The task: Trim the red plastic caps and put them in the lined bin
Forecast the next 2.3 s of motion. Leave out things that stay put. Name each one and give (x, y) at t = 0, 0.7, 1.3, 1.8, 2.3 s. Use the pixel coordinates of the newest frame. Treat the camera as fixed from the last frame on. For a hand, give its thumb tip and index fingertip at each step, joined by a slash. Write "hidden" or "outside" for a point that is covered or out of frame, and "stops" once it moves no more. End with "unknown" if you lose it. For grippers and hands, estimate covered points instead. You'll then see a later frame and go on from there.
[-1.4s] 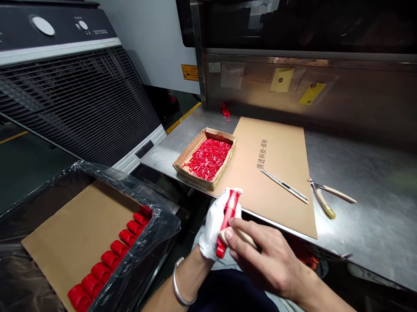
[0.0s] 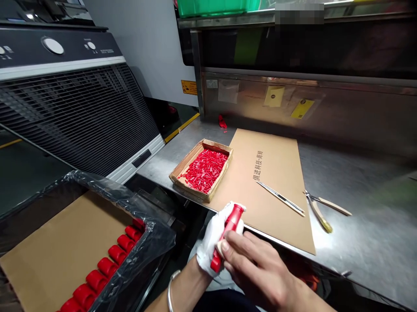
white wedge-shaped sponge: (222, 247) (243, 225) (239, 223) (232, 247) (246, 217)
left hand: (241, 203)/(230, 225) (241, 203)/(235, 225) (239, 201)/(229, 220) (240, 202)/(233, 208) (237, 199)/(234, 207)
right hand: (237, 249)/(227, 234) (242, 237)/(234, 223) (236, 246)/(228, 231) (239, 248)/(230, 235) (247, 231)/(238, 221)

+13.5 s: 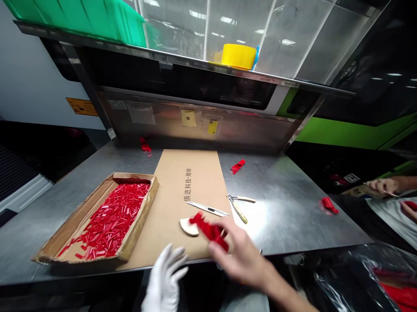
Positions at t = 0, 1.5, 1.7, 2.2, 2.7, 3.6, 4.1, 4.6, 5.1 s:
red plastic cap: (210, 231) (132, 305) (135, 302) (142, 300) (145, 311) (153, 304) (144, 300) (144, 294) (149, 290)
beige-handled cutting pliers: (239, 205) (191, 289) (200, 285) (191, 295) (186, 306) (186, 296) (184, 295) (181, 291) (179, 292)
left hand: (177, 259)/(178, 245) (129, 258)/(147, 262) (138, 257)/(136, 273) (146, 253)/(158, 239) (157, 263)/(162, 251) (177, 256)/(169, 275) (159, 252)/(155, 269) (153, 250)/(157, 255) (154, 246)/(166, 240)
right hand: (211, 241)/(209, 227) (183, 306)/(179, 282) (201, 300)/(191, 271) outside/(184, 281) outside/(182, 287) (187, 307)/(184, 281) outside/(183, 277) (195, 290)/(190, 287) (180, 297)/(184, 276)

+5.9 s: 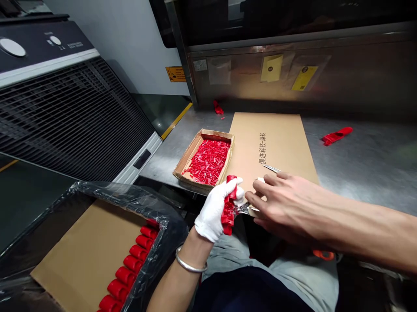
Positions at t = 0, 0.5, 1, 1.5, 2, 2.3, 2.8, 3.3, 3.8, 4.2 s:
red plastic cap: (229, 205) (229, 204) (231, 205) (224, 199) (216, 195) (209, 184) (187, 138) (219, 160) (252, 154) (239, 168)
red plastic cap: (337, 136) (337, 136) (337, 136) (337, 136) (337, 136) (337, 136) (337, 136) (350, 128) (319, 142) (298, 177)
beige-handled cutting pliers: (250, 210) (251, 210) (251, 210) (242, 203) (234, 197) (226, 188) (249, 150) (323, 134) (345, 146) (336, 204)
left hand: (242, 179)/(239, 188) (239, 176)/(231, 188) (245, 178)/(238, 192) (231, 173)/(232, 176) (228, 164)/(226, 175) (216, 156)/(217, 165) (195, 123)/(195, 127) (217, 125)/(232, 128) (257, 156)/(256, 156) (286, 160)/(290, 166)
right hand: (256, 211)/(257, 201) (255, 213)/(258, 205) (254, 214)/(259, 205) (252, 206)/(256, 203) (244, 198)/(246, 196) (235, 189)/(240, 190) (244, 153)/(251, 156) (314, 131)/(325, 137) (326, 149)/(321, 143) (313, 206)/(309, 194)

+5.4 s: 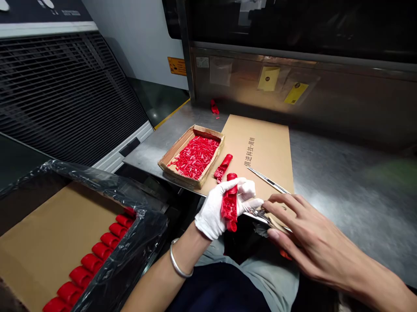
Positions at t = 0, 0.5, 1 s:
beige-handled cutting pliers: (271, 218) (265, 219) (259, 220)
left hand: (241, 182)/(243, 182) (242, 187)/(238, 177) (249, 189)/(240, 180)
right hand: (273, 233)/(261, 211) (262, 228)/(252, 201) (256, 229)/(254, 209)

